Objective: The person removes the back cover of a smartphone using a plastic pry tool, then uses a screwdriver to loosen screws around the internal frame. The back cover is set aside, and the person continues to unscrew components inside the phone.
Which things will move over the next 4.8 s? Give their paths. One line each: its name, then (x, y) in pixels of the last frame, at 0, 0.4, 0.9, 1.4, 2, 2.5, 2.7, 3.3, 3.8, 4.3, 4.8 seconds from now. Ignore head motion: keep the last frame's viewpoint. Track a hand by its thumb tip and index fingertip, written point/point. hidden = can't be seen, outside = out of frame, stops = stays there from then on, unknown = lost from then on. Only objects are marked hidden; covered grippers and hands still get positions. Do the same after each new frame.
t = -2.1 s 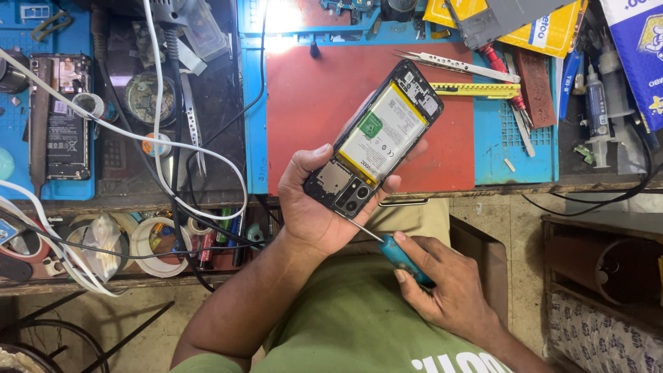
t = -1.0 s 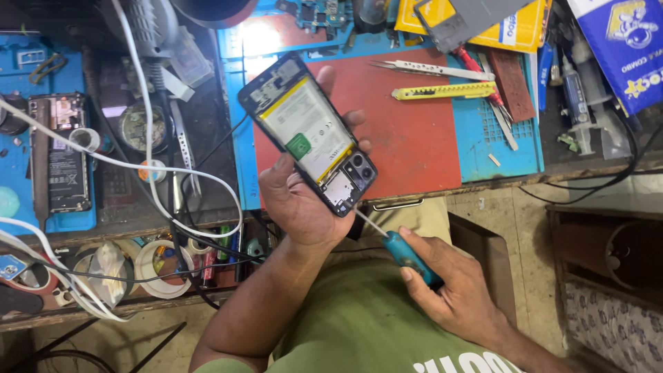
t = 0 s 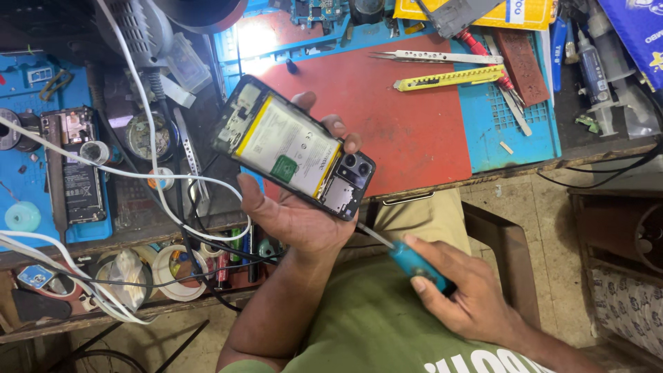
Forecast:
open smartphone with exposed yellow-edged battery: (294, 147) (325, 150) (350, 142) (373, 144) (394, 197) (392, 233) (391, 232) (391, 229) (396, 227) (381, 199) (332, 171)
teal electric screwdriver-like tool: (411, 261) (409, 257) (420, 256) (420, 244) (472, 244) (452, 248) (454, 245) (447, 251) (449, 254) (486, 255) (412, 261)
left hand: (236, 180)/(284, 106) (261, 171)/(327, 120) (284, 155)/(357, 107) (313, 152)/(387, 105) (351, 174)/(414, 150) (365, 209)/(406, 199) (362, 211)/(404, 197) (365, 205)/(408, 200) (368, 205)/(409, 184) (338, 207)/(372, 137) (276, 185)/(280, 120)
right hand: (415, 280)/(408, 235) (414, 277)/(408, 230) (422, 275)/(419, 228) (425, 266)/(424, 219) (471, 264)/(476, 221) (458, 271)/(455, 228) (457, 271)/(454, 226) (456, 274)/(449, 231) (454, 281)/(446, 239) (477, 278)/(477, 232) (415, 279)/(408, 234)

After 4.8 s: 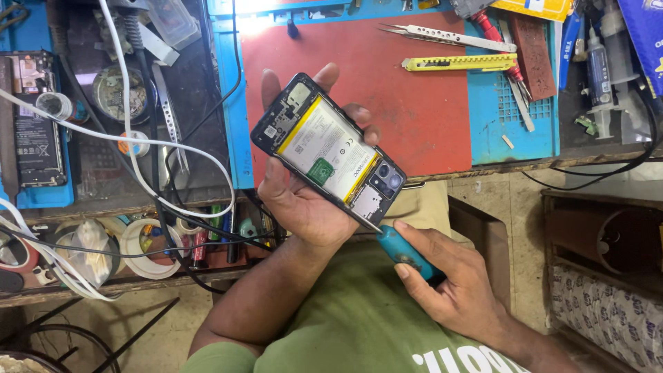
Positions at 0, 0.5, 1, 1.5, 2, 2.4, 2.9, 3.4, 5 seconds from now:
open smartphone with exposed yellow-edged battery: (328, 150) (329, 151) (325, 148) (323, 149) (337, 110) (344, 111) stops
teal electric screwdriver-like tool: (401, 251) (397, 250) (408, 259) (418, 265) (462, 226) (461, 230) (432, 244) (448, 256) (465, 236)
left hand: (268, 160)/(276, 88) (266, 162)/(274, 87) (264, 163)/(271, 87) (264, 163)/(269, 89) (270, 111)/(261, 51) (306, 168)/(266, 103) (414, 277)/(416, 223) (425, 287)/(425, 234) (439, 278)/(435, 208)
right hand: (402, 268)/(400, 223) (400, 270)/(396, 225) (409, 278)/(405, 234) (418, 284)/(414, 239) (466, 244)/(466, 197) (461, 236)/(445, 211) (507, 219)/(490, 213) (628, 229)/(569, 209) outside

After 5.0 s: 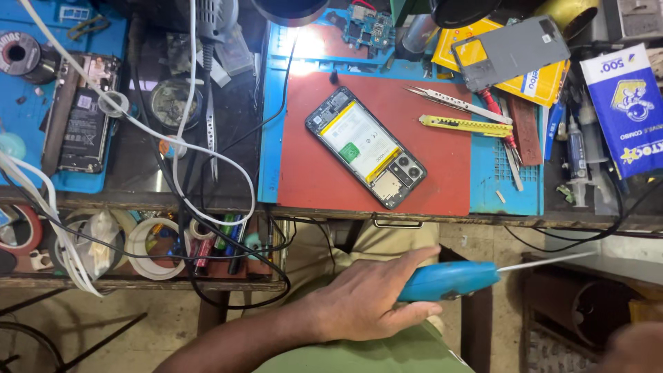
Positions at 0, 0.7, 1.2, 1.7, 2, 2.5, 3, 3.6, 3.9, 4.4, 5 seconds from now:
open smartphone with exposed yellow-edged battery: (366, 147) (370, 150) (362, 185) (362, 201) (361, 190) (365, 195) (379, 193) (383, 193) (383, 193) (366, 167) (356, 160)
teal electric screwdriver-like tool: (458, 278) (453, 236) (469, 236) (521, 245) (456, 267) (444, 267) (423, 253) (419, 243) (414, 245) (410, 260) (392, 283)
left hand: (431, 313)/(432, 249) (344, 136)/(318, 79) (347, 194)/(350, 138) (294, 179)/(360, 145) (316, 178)/(370, 137) (313, 175)/(388, 140) (332, 178)/(403, 148) (336, 173)/(410, 153) (334, 172)/(410, 151) (313, 167)/(378, 116) (300, 180)/(355, 118)
right hand: (658, 287)/(649, 255) (442, 263)/(434, 221) (460, 259)/(441, 215) (562, 255)/(492, 214) (472, 277)/(450, 234) (441, 282)/(443, 243) (426, 267)/(419, 233) (424, 258)/(415, 226) (418, 262)/(409, 228) (409, 278)/(407, 234) (392, 299)/(393, 256)

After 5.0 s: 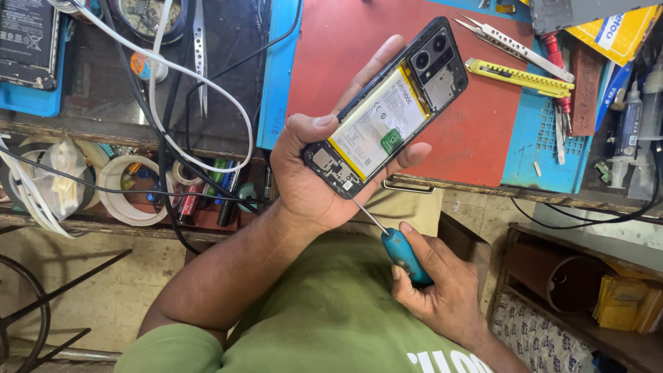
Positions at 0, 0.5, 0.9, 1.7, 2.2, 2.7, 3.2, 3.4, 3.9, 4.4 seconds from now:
open smartphone with exposed yellow-edged battery: (385, 108) (386, 107) (386, 109) (395, 119) (392, 120) (396, 123) (394, 122) (394, 122) (399, 127) (398, 128)
teal electric screwdriver-like tool: (400, 252) (399, 253) (397, 254) (391, 246) (390, 249) (388, 241) (382, 237) (382, 237) (384, 219) (382, 222)
left hand: (320, 126)/(391, 51) (319, 129)/(389, 52) (318, 130)/(390, 55) (330, 130)/(403, 69) (327, 130)/(403, 69) (333, 129)/(406, 72) (332, 123)/(407, 75) (331, 123)/(407, 74) (343, 122)/(418, 70) (347, 115)/(417, 79)
right hand: (398, 267)/(406, 224) (396, 271)/(404, 227) (396, 272)/(402, 227) (387, 265)/(395, 219) (387, 267)/(393, 222) (385, 261)/(391, 215) (380, 257)/(385, 212) (380, 256)/(385, 210) (380, 240)/(391, 192) (379, 241)/(386, 193)

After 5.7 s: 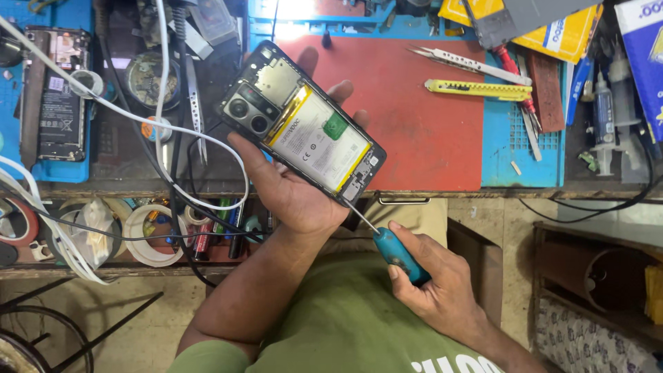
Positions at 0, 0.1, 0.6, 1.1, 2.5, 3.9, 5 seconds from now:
open smartphone with exposed yellow-edged battery: (304, 124) (303, 124) (305, 127) (305, 127) (312, 132) (308, 131) (318, 125)
left hand: (226, 136)/(271, 68) (224, 141)/(262, 74) (230, 139)/(289, 77) (230, 135)/(287, 74) (237, 145)/(288, 76) (234, 143)/(288, 78) (249, 138)/(290, 67)

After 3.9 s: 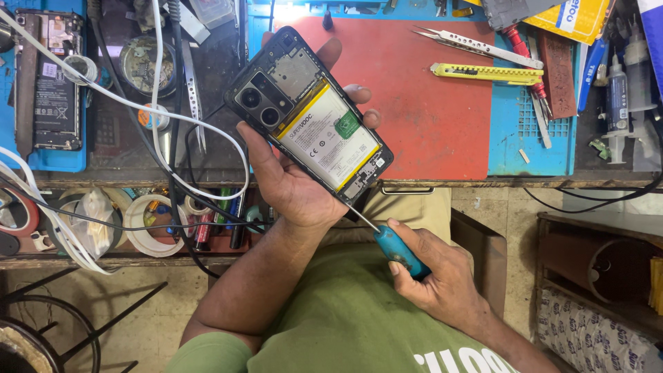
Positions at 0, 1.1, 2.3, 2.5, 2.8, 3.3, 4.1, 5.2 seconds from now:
open smartphone with exposed yellow-edged battery: (310, 117) (321, 110) (418, 250) (430, 253) (431, 246) (408, 205) (393, 166) (392, 166)
teal electric screwdriver-like tool: (394, 247) (406, 250) (439, 309) (439, 309) (439, 309) (414, 286) (442, 251) (422, 255)
left hand: (234, 129)/(289, 61) (249, 124)/(291, 48) (377, 206)/(440, 177) (395, 210)/(452, 186) (384, 195)/(454, 177) (348, 163)/(429, 140) (312, 140)/(400, 91) (320, 144)/(408, 98)
right hand: (396, 265)/(393, 221) (404, 266)/(406, 222) (488, 293)/(476, 295) (568, 288)/(540, 287) outside (412, 296)/(402, 261) (426, 265)/(438, 221) (415, 269)/(420, 221)

